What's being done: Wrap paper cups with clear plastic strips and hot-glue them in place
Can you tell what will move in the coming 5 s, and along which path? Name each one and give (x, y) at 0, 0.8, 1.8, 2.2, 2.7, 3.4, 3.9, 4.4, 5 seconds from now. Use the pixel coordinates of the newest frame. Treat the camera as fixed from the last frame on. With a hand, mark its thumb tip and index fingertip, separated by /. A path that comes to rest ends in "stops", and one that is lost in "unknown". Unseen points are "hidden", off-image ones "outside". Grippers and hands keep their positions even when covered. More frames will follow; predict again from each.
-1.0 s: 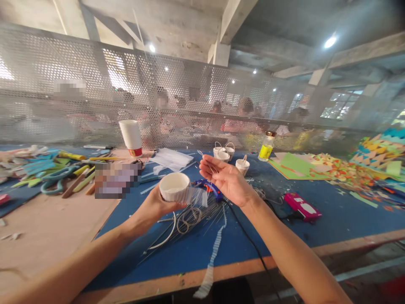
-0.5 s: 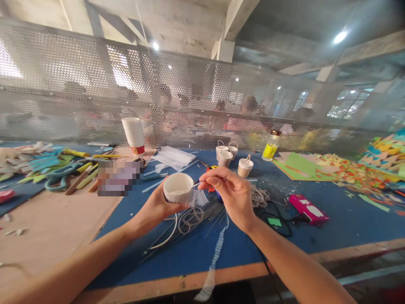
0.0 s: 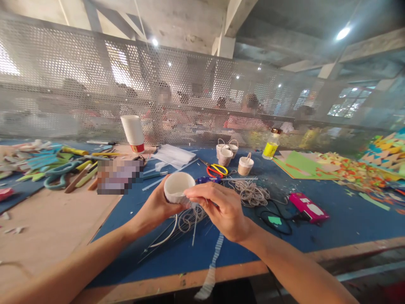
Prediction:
short white paper cup: (179, 187) (178, 192) (178, 194) stops
clear ribbed plastic strip: (194, 209) (187, 207) hidden hidden hidden (188, 210) (184, 222) (187, 216) (192, 210)
left hand: (191, 203)/(184, 183) (188, 205)/(182, 180) (186, 203)/(179, 179) (185, 202)/(178, 179) (186, 203)/(180, 181) (183, 200)/(176, 178) (184, 202)/(177, 179) (186, 204)/(180, 180) (184, 202)/(180, 180)
right hand: (196, 200)/(187, 197) (189, 202)/(186, 206) (185, 217)/(180, 217) (185, 217)/(179, 217) (184, 215)/(180, 214) (198, 205)/(187, 202) (189, 217)/(183, 219) (186, 217)/(183, 220) (197, 203)/(189, 203)

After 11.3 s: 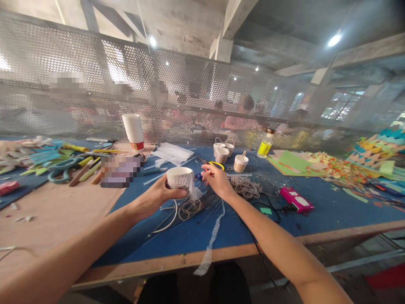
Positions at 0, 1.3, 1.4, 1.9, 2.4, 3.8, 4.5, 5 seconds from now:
short white paper cup: (180, 180) (180, 181) (180, 183) (177, 185) (179, 188) (160, 168) (163, 171) (166, 176)
clear ribbed plastic strip: (191, 187) (196, 190) (197, 191) (196, 190) (199, 192) (188, 169) (179, 177) (183, 183)
blue hot glue gun: (204, 177) hidden hidden hidden hidden (216, 179) (211, 180) (211, 180)
left hand: (188, 192)/(190, 175) (182, 189)/(191, 173) (181, 187)/(190, 175) (181, 181)/(186, 174) (179, 182)/(188, 178) (160, 161)/(163, 157) (163, 165)/(168, 161) (164, 168)/(173, 166)
right hand: (202, 173)/(201, 167) (192, 178)/(192, 179) (191, 179)/(191, 179) (190, 185)/(192, 178) (191, 180)/(192, 181) (223, 151)/(219, 157) (216, 171)/(215, 174) (211, 170)/(213, 165)

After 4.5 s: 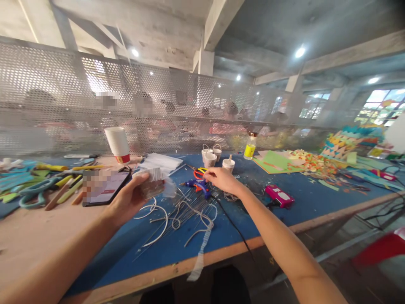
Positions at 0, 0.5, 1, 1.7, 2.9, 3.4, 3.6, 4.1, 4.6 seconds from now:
red and yellow scissors: (200, 172) (197, 173) (196, 171) (196, 168) (168, 210) (171, 207) (171, 206) (174, 206) (187, 175)
left hand: (151, 176)/(156, 172) (151, 179)/(161, 177) (158, 185)/(165, 176) (156, 179)/(159, 173) (149, 172)/(153, 170) (154, 176)/(154, 171) (155, 176)/(154, 172) (155, 177)/(156, 172) (150, 174)/(157, 174)
right hand: (204, 177)/(203, 180) (201, 176)/(202, 171) unknown

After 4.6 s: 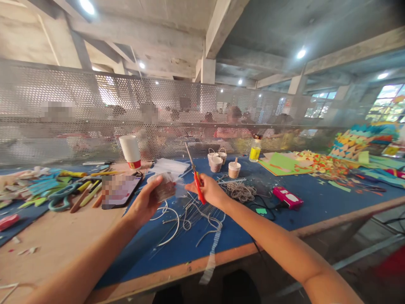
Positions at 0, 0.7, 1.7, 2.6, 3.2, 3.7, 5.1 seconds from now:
short white paper cup: (163, 187) (163, 189) (176, 197) (183, 199) (182, 201) (185, 203) (182, 201)
clear ribbed plastic strip: (180, 188) (190, 168) hidden hidden hidden hidden hidden
red and yellow scissors: (197, 178) (192, 158) (199, 174) stops
left hand: (163, 177)/(169, 178) (165, 179)/(172, 179) (185, 200)/(177, 181) (192, 207)/(182, 190) (190, 209)/(182, 191) (190, 210)/(184, 193) (190, 207)/(180, 199)
right hand: (184, 190)/(193, 187) (193, 162)/(196, 161) (182, 190)/(185, 186) (193, 188)/(196, 188) (192, 189)/(192, 190) (191, 191)/(192, 192) (193, 194)/(193, 195)

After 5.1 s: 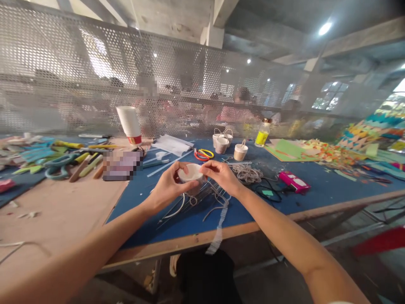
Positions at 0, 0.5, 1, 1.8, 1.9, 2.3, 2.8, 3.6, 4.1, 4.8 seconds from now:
short white paper cup: (189, 177) (189, 174) (188, 171) (188, 171) (188, 171) (190, 169) (185, 168) stops
left hand: (198, 183)/(187, 174) (199, 179)/(184, 156) (195, 179)/(181, 154) (197, 182)/(182, 154) (197, 183)/(182, 155) (198, 184)/(188, 153) (196, 179)/(180, 156) stops
right hand: (201, 170)/(200, 172) (199, 175)/(201, 172) (199, 180)/(197, 177) (197, 181)/(197, 158) (196, 181)/(197, 158) (199, 177)/(201, 155) (206, 170)/(204, 166) (206, 168)/(204, 168) (205, 168)/(204, 167) (202, 179)/(192, 172)

